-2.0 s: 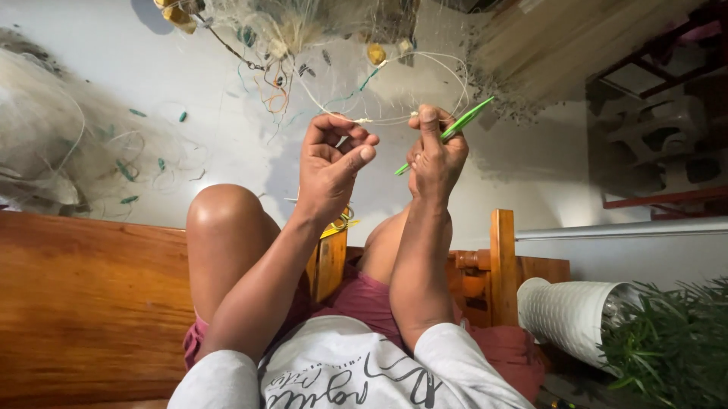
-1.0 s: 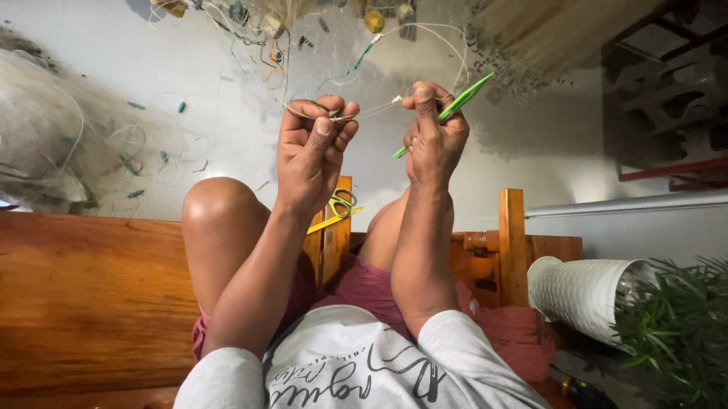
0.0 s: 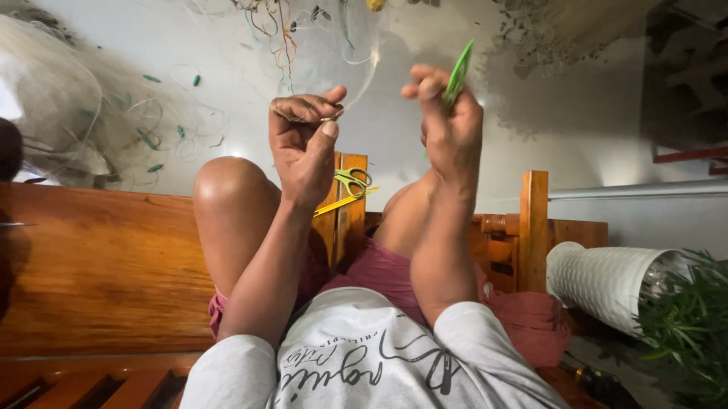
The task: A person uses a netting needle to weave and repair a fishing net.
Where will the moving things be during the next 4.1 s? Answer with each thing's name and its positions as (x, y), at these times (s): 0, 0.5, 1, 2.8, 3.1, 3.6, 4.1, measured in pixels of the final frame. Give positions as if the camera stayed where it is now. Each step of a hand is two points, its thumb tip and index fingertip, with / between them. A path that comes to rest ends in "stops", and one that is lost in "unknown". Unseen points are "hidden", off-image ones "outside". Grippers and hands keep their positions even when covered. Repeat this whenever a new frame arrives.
green netting needle: (450, 91) (512, 166) (536, 214) (528, 379) (424, 192) (387, 139) (353, 185)
fishing net with knotted white edge line: (330, 117) (306, 118) (293, 121) (325, 136) (318, 144) (324, 157) (336, 166)
left hand: (329, 124)/(311, 122) (307, 126)/(285, 119) (299, 120)/(275, 122) (344, 146)/(304, 140) (324, 150)/(296, 140) (308, 161)/(302, 154) (326, 176)/(323, 171)
right hand: (429, 81)/(415, 72) (530, 166)/(486, 136) (583, 220)/(557, 187) (494, 373)/(515, 367) (419, 195)/(410, 183) (365, 146)/(365, 131) (353, 179)/(349, 172)

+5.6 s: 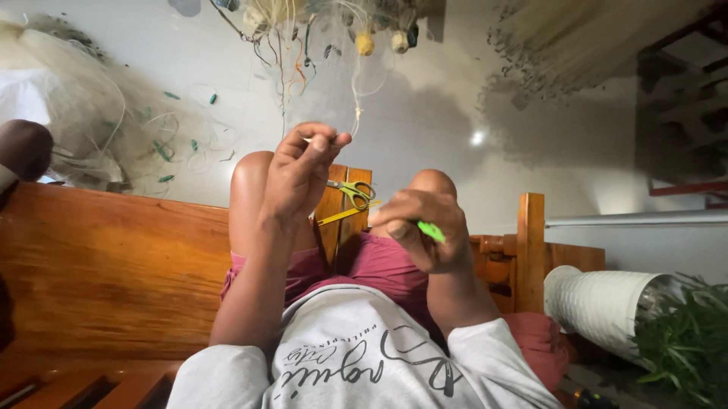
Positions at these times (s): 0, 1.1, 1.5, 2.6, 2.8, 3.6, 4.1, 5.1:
green netting needle: (423, 226) (332, 137) (429, 234) (369, 175) (365, 167) (363, 149) (376, 113) (471, 303)
fishing net with knotted white edge line: (318, 140) (312, 136) (327, 134) (314, 150) (312, 152) (308, 149) (338, 141) (275, 144)
left hand: (322, 143)/(324, 134) (315, 141)/(317, 142) (330, 135)/(336, 140) (329, 149)/(308, 148) (328, 152)/(309, 150) (329, 147)/(307, 144) (362, 149)/(349, 135) (308, 151)/(288, 142)
right hand: (386, 223)/(376, 219) (328, 157)/(333, 117) (422, 231)/(415, 243) (371, 180)/(359, 175) (366, 168)/(355, 167) (374, 147)/(381, 124) (380, 120)/(381, 86) (462, 315)/(430, 290)

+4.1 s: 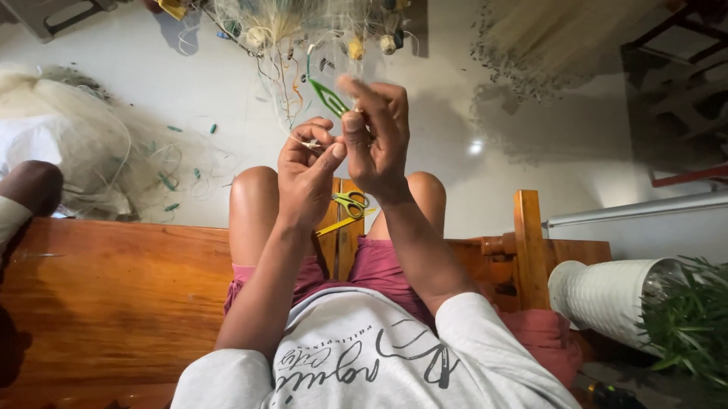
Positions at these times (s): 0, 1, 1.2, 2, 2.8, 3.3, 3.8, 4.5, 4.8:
green netting needle: (345, 112) (438, 271) (332, 299) (327, 155) (507, 242) (496, 187) (388, 130) (316, 180) (410, 277)
fishing net with knotted white edge line: (317, 144) (259, 150) (265, 151) (293, 162) (299, 144) (280, 147) (262, 145) (304, 156) (297, 143)
left hand: (339, 149)/(327, 138) (289, 155)/(270, 147) (301, 155)/(278, 149) (288, 155)/(306, 156) (322, 154)/(314, 144) (313, 137)/(291, 144) (265, 137)/(272, 150) (321, 145)/(320, 149) (313, 138)/(309, 149)
right hand: (349, 119)/(347, 88) (426, 280)/(403, 266) (371, 280)/(345, 280) (328, 162)/(332, 137) (520, 259)/(527, 238) (507, 189)/(517, 177) (358, 149)/(344, 144) (312, 189)/(311, 181) (405, 289)/(407, 272)

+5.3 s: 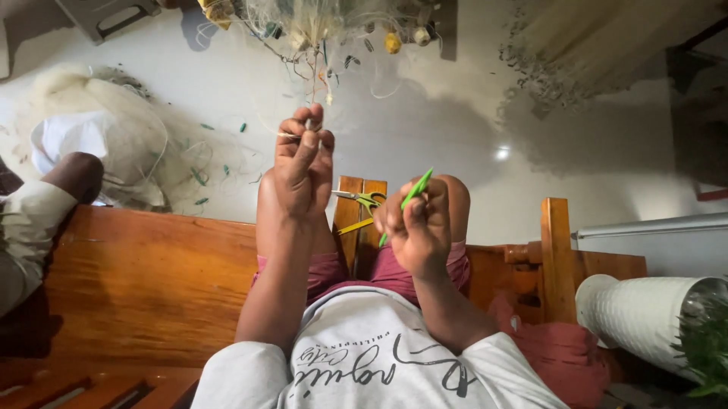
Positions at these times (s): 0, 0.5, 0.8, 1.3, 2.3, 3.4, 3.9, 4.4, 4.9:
green netting needle: (407, 204) (361, 196) (352, 171) (368, 144) (445, 125) (421, 187) (404, 194) (374, 147) (351, 139)
fishing net with knotted white edge line: (297, 135) (286, 142) (290, 149) (317, 159) (293, 132) (312, 157) (302, 143) (301, 144) (316, 147)
left hand: (315, 135)/(302, 136) (312, 142)/(295, 141) (322, 148)/(301, 151) (354, 156)/(332, 161) (332, 131)/(307, 139) (351, 155)/(327, 161) (326, 150)/(311, 148) (324, 160)/(312, 149) (292, 147)/(316, 150)
right hand: (417, 205)/(410, 193) (367, 190)/(355, 180) (359, 171)/(348, 163) (371, 149)/(383, 119) (443, 133)/(436, 118) (412, 211)/(421, 187) (402, 205)/(392, 195) (382, 151)/(375, 140) (350, 148)/(352, 114)

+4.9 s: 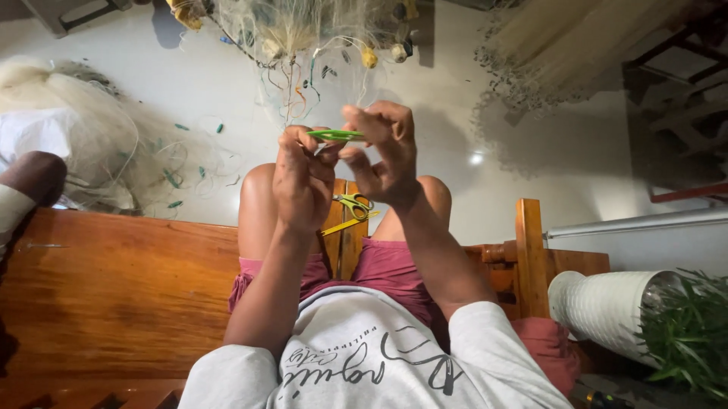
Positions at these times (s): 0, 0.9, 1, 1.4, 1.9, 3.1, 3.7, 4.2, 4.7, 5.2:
green netting needle: (344, 135) (403, 246) (446, 226) (480, 146) (406, 257) (326, 130) (453, 192) (371, 233) (397, 122) (388, 115)
fishing net with knotted white edge line: (306, 144) (294, 156) (291, 157) (290, 153) (312, 140) (306, 133) (283, 130) (286, 136) (294, 142) (296, 144)
left hand: (282, 144)/(306, 147) (332, 159)/(309, 161) (327, 159)/(305, 161) (340, 153)/(304, 157) (328, 142)/(327, 131) (314, 121)/(323, 134) (303, 127)/(301, 130) (319, 132)/(301, 139) (319, 142)/(304, 141) (323, 145)/(309, 145)
right hand: (343, 145)/(345, 111) (372, 251)/(357, 239) (403, 235)/(385, 223) (463, 135)/(442, 125) (370, 270)/(352, 245) (327, 147)/(328, 108) (438, 217)/(439, 202) (361, 230)/(355, 242) (374, 114)/(361, 120) (381, 114)/(360, 119)

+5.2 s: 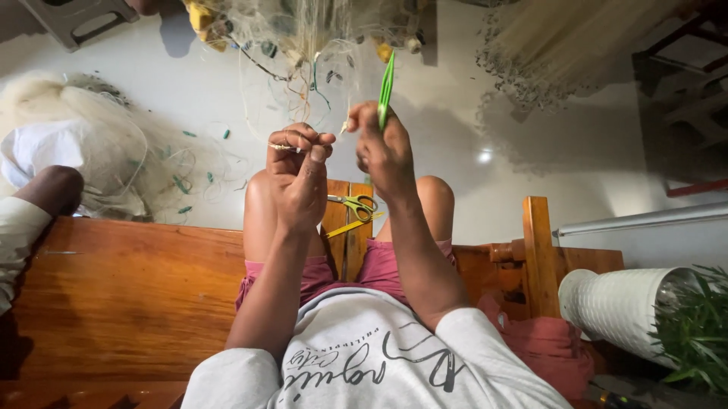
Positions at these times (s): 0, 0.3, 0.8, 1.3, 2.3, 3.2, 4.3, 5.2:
green netting needle: (381, 116) (364, 161) (360, 132) (566, 218) (624, 290) (412, 205) (444, 265) (346, 263)
fishing net with knotted white edge line: (290, 148) (284, 146) (303, 149) (286, 143) (258, 147) (270, 154) (294, 158) (285, 169)
left hand: (317, 147)/(303, 148) (311, 145)/(298, 145) (332, 151)/(318, 151) (323, 144)/(299, 147) (294, 147)/(276, 149) (279, 160)/(283, 151) (306, 170)/(314, 161) (305, 168)/(303, 172)
right hand: (374, 114)/(354, 121) (374, 158)/(357, 152) (371, 138)/(371, 128) (533, 217)/(531, 185) (670, 341)/(696, 311) (411, 217)/(403, 210) (416, 250)/(415, 231) (330, 257)/(323, 255)

